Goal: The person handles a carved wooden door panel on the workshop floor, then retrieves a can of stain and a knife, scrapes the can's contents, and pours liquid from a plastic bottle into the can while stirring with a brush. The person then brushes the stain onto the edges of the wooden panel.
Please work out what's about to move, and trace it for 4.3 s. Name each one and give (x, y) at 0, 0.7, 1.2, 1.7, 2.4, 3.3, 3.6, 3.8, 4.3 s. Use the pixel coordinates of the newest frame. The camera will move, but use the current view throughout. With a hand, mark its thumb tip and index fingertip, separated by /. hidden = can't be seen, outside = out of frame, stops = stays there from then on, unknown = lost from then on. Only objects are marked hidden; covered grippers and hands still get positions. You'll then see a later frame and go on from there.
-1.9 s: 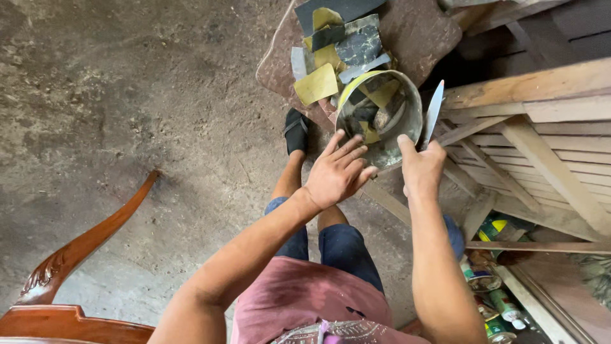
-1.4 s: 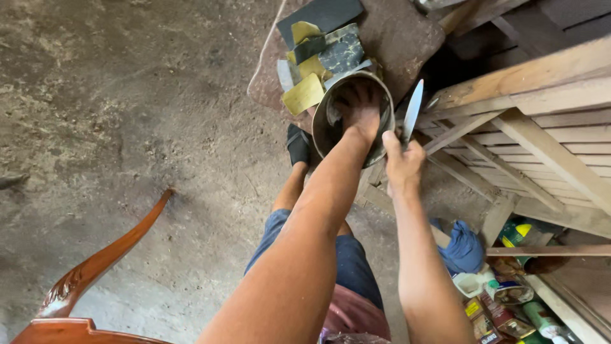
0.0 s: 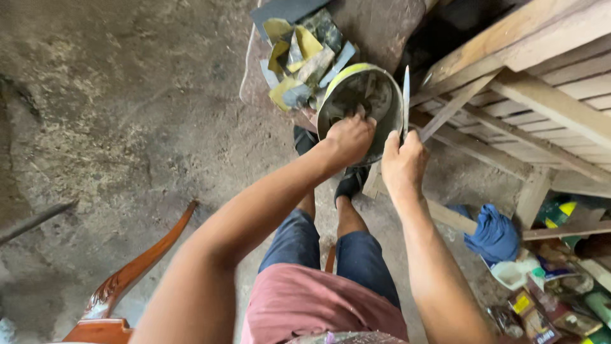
empty metal can with yellow-green label: (361, 115) (358, 121) (362, 121) (377, 119) (368, 138) (427, 166) (328, 136) (227, 109) outside
pointed steel knife: (406, 103) (403, 109) (410, 110) (427, 110) (415, 145) (480, 168) (386, 130) (259, 99) hidden
left hand: (365, 138)/(372, 129) (377, 126)/(378, 123) (370, 133)/(370, 133) (320, 73)/(289, 51) (382, 116)/(379, 116) (324, 132)/(306, 104) (309, 183)/(281, 151) (194, 156)/(187, 124) outside
right hand: (392, 128)/(397, 138) (388, 131)/(392, 133) (395, 137)/(395, 139) (407, 139)/(413, 143) (396, 171)/(402, 170) (449, 188)/(459, 191) (371, 158)/(387, 150) (282, 123)/(300, 102) unknown

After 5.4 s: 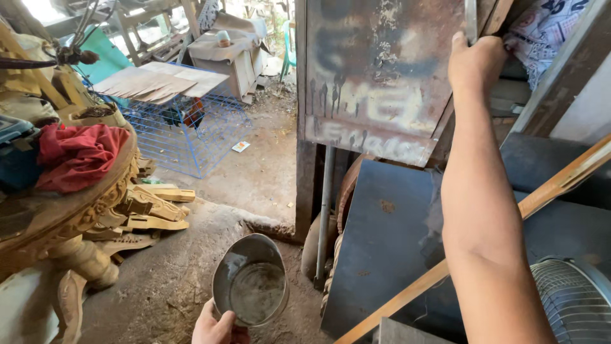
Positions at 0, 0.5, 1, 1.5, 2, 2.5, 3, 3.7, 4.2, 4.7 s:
empty metal can with yellow-green label: (251, 280) (253, 269) (231, 215) (213, 207) (223, 253) (214, 257) (179, 265) (303, 248) (315, 272) outside
pointed steel knife: (471, 21) (453, 155) (435, 135) (423, 123) (422, 123) (405, 118) hidden hidden hidden hidden
brown cabinet door with painted lettering: (382, 67) (352, 81) (220, 80) (220, 80) (220, 80) (220, 80) hidden hidden (345, 75) hidden
left hand: (232, 310)/(230, 294) (227, 283)/(229, 270) (205, 225)/(209, 218) (189, 229)/(192, 214) (198, 274)/(198, 258) (190, 280)/(188, 256) (153, 304)/(147, 269) (279, 255)/(282, 242) (288, 275)/(295, 263) outside
right hand: (456, 6)/(473, 29) (430, 170)/(428, 169) (417, 176)/(419, 165) (420, 131)/(427, 129) (400, 164)/(421, 147) (255, 143)/(251, 120) (206, 153)/(208, 147) unknown

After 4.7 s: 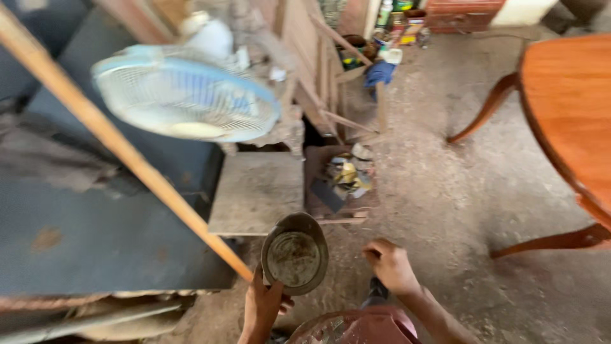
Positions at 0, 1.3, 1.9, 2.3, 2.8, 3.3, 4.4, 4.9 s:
empty metal can with yellow-green label: (294, 253) (485, 78) (445, 22) (440, 6) outside outside hidden hidden
left hand: (279, 281)/(264, 260) (473, 85)/(455, 81) (443, 29)/(425, 30) (442, 12)/(422, 13) outside outside (412, 20)/(412, 24) (388, 46)/(385, 51)
right hand: (361, 257)/(363, 251) (522, 105)/(522, 103) (474, 24)/(468, 28) (458, 9)/(456, 13) outside outside (393, 6)/(397, 6) (392, 27)/(389, 26)

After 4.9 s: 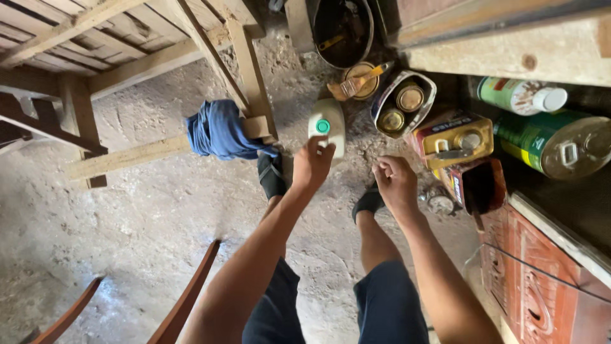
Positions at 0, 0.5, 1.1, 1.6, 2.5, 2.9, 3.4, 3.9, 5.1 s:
green and yellow can with dark interior: (343, 31) (338, 47) (357, 154) (365, 283) (364, 343) (348, 313) (327, 318) (406, 279) (409, 261)
yellow-handled paintbrush: (331, 41) (331, 41) hidden hidden hidden hidden (325, 339) (410, 307) (414, 253)
left hand: (336, 139)/(328, 132) (340, 34)/(339, 45) (318, 187)/(308, 150) (332, 310)/(346, 280) outside/(367, 341) (336, 313)/(356, 300) (307, 335)/(323, 311) (399, 268)/(414, 256) (497, 126)/(512, 107)
right hand: (363, 152)/(370, 140) (363, 177)/(367, 167) (348, 132)/(348, 119) (349, 255)/(352, 248) (356, 311)/(361, 310) (352, 297)/(356, 297) outside (408, 342)/(401, 338) (397, 260)/(391, 260)

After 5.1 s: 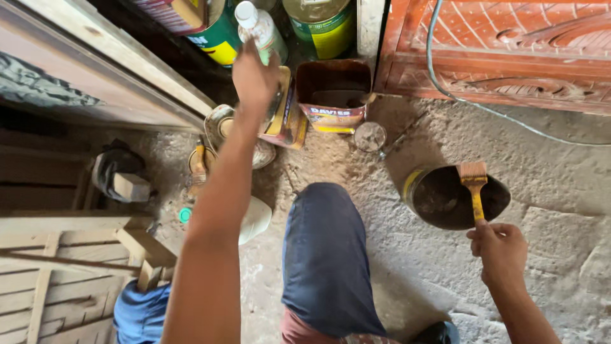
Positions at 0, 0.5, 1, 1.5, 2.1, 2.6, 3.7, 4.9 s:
yellow-handled paintbrush: (475, 189) (479, 204) (479, 204) (479, 204) (433, 183) (434, 204) (445, 217) (445, 217)
white plastic bottle with green label: (262, 34) (258, 35) (388, 99) outside outside outside (545, 233) (544, 221)
white bottle cap: (246, 13) (364, 64) (484, 115) (604, 167) outside (554, 142) (494, 206) (505, 199)
left hand: (273, 51)/(257, 36) (252, 14)/outside unknown
right hand: (480, 220)/(483, 229) (530, 233)/(548, 237) (501, 223)/(578, 192) (587, 235)/outside (584, 221)/outside (557, 218)/outside (519, 248)/(577, 215) (514, 228)/(575, 205)

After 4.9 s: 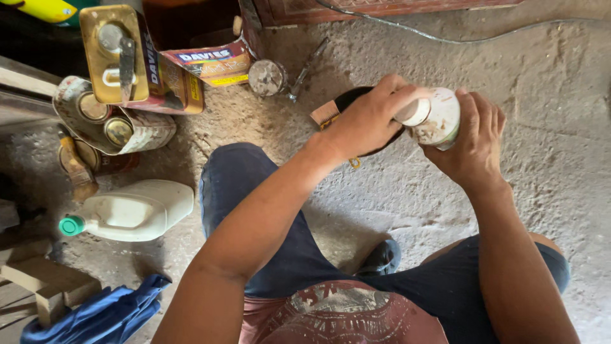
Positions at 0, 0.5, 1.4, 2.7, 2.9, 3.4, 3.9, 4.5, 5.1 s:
white plastic bottle with green label: (439, 118) (449, 119) (469, 127) (466, 125) (450, 123) (446, 119) (450, 126) (453, 125) (451, 129)
white bottle cap: (412, 110) (388, 77) (384, 78) (387, 80) (388, 81) (409, 99) (415, 112) (417, 113) (424, 114)
left hand: (408, 131)/(424, 92) (406, 85)/(371, 86) (392, 88)/(376, 60) (394, 93)/(380, 62) (397, 92)/(386, 59) (418, 111)/(409, 93) (430, 115)/(407, 95) (427, 121)/(410, 102) (423, 137)/(434, 95)
right hand: (417, 134)/(459, 93) (427, 135)/(461, 99) (440, 150)/(451, 104) (437, 150)/(449, 99) (428, 151)/(457, 93) (423, 140)/(462, 92) (429, 150)/(469, 98) (431, 146)/(470, 98) (433, 154)/(469, 100)

